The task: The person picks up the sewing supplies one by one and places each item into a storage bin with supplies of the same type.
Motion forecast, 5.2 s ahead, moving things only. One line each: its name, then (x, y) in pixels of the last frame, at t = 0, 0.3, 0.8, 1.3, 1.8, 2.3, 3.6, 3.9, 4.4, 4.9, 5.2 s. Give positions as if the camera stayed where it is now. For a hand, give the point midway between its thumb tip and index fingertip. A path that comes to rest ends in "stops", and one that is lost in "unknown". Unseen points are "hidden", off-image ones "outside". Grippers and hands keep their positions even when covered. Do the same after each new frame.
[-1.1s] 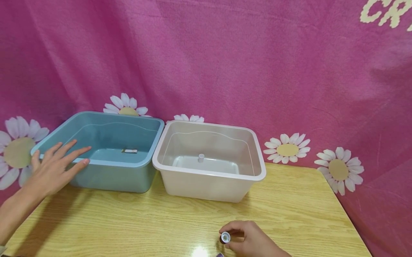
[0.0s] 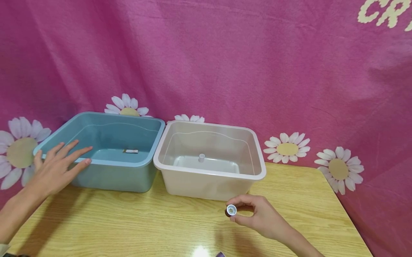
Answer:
dark brown thread spool: (230, 211) (231, 205) (230, 188) (226, 174) (225, 162) (223, 155) (216, 149) (214, 148) (210, 149) stops
right hand: (230, 209) (230, 204) (230, 187) (226, 174) (225, 161) (224, 156) (219, 150) (217, 149) (213, 150) stops

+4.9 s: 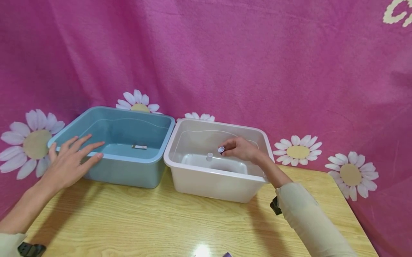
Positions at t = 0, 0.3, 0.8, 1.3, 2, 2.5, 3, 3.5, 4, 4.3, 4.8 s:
dark brown thread spool: (221, 150) (221, 151) (222, 151) (222, 153) (219, 168) stops
right hand: (223, 152) (223, 152) (223, 153) (223, 152) (224, 144) (229, 142) (232, 152) (228, 183) (226, 208) (226, 224) (225, 242)

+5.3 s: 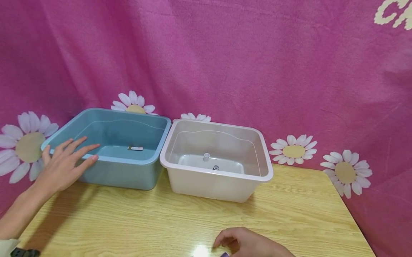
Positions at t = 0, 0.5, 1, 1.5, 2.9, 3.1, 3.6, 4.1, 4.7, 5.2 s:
purple thread spool: (225, 255) (225, 255) (225, 254) (222, 254) (229, 217) (232, 208) (235, 193) (233, 181) (234, 168) (231, 159)
right hand: (221, 246) (222, 251) (223, 254) (223, 251) (230, 215) (233, 207) (236, 192) (234, 180) (235, 168) (232, 160)

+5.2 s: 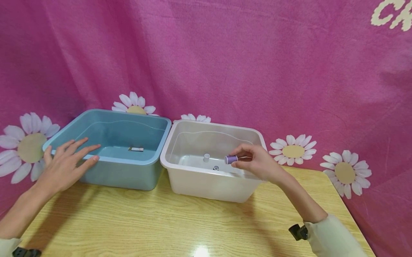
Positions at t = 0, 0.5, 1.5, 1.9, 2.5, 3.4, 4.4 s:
purple thread spool: (231, 159) (228, 155) (224, 150) (223, 148) (219, 151) (217, 154) (218, 155)
right hand: (232, 160) (229, 156) (225, 151) (224, 149) (220, 150) (220, 154) (220, 155)

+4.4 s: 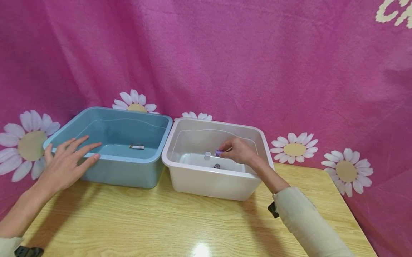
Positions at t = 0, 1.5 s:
purple thread spool: (219, 153) (181, 159)

